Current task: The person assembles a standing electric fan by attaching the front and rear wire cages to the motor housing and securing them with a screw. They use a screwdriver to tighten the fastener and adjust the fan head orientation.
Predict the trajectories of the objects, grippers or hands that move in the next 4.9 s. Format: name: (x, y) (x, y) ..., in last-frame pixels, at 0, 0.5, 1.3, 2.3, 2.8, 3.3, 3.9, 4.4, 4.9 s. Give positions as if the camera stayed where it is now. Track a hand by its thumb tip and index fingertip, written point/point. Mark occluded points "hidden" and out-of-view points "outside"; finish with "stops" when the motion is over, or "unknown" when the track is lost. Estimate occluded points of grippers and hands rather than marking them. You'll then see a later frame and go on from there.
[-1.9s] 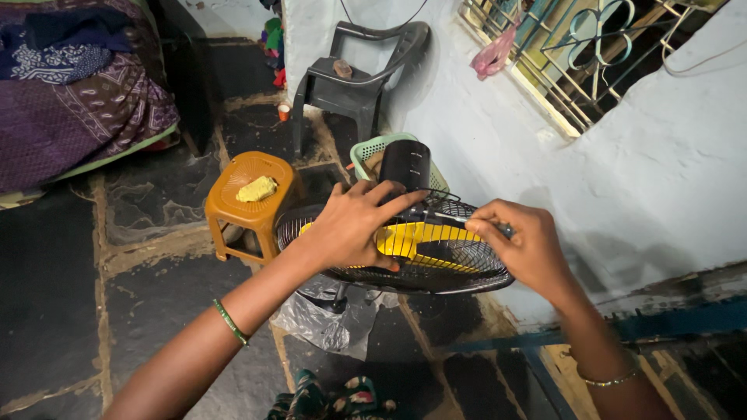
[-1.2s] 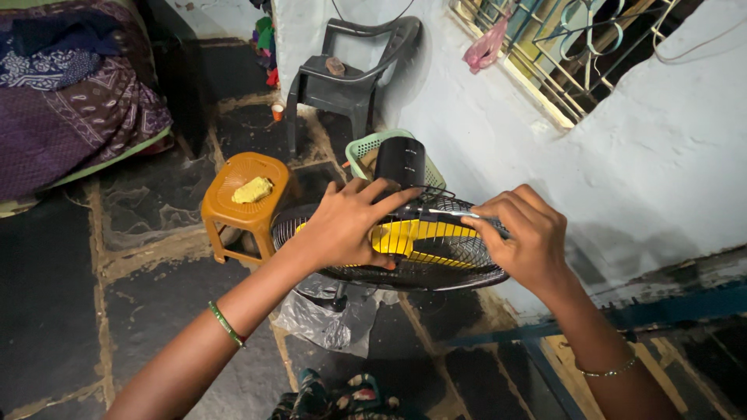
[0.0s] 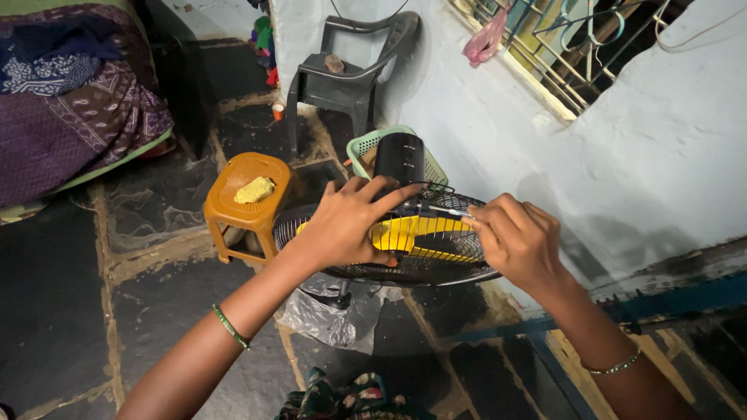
right hand: (469, 211)/(477, 213) (467, 225)/(468, 217) (475, 216)/(480, 217) (465, 224)/(466, 225) (471, 220)/(481, 219) (463, 228)/(465, 229) (466, 230)/(477, 226) (468, 228)/(475, 226) (472, 223)/(472, 227)

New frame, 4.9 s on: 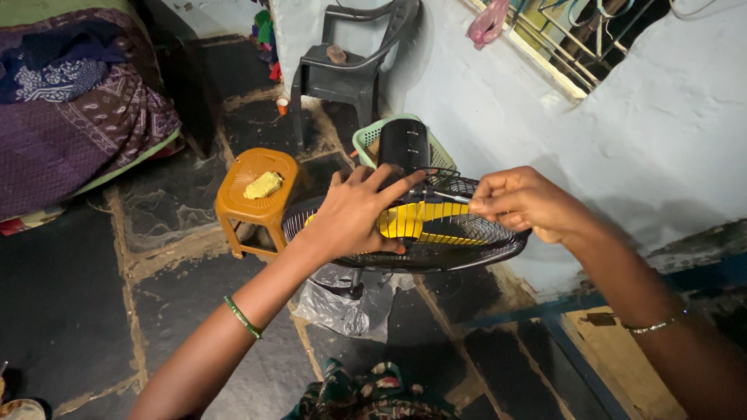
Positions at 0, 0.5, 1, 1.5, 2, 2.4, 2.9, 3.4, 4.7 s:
small screwdriver: (465, 199) (472, 202) (460, 199) (458, 197) (467, 200) (461, 196) (460, 198) (463, 195) (476, 184)
left hand: (398, 255)/(425, 172) (397, 255)/(423, 172) (398, 255)/(425, 170) (398, 255)/(423, 173) (398, 254)/(426, 172) (399, 255)/(425, 170) (398, 257)/(422, 173) (401, 255)/(422, 169) (377, 196)/(373, 174)
right hand: (478, 205)/(478, 210) (468, 209)/(479, 202) (467, 201)/(472, 200) (464, 197)/(468, 209) (472, 207)/(478, 203) (470, 203)/(475, 199) (475, 202)/(471, 204) (470, 199)/(468, 203) (459, 194)/(479, 178)

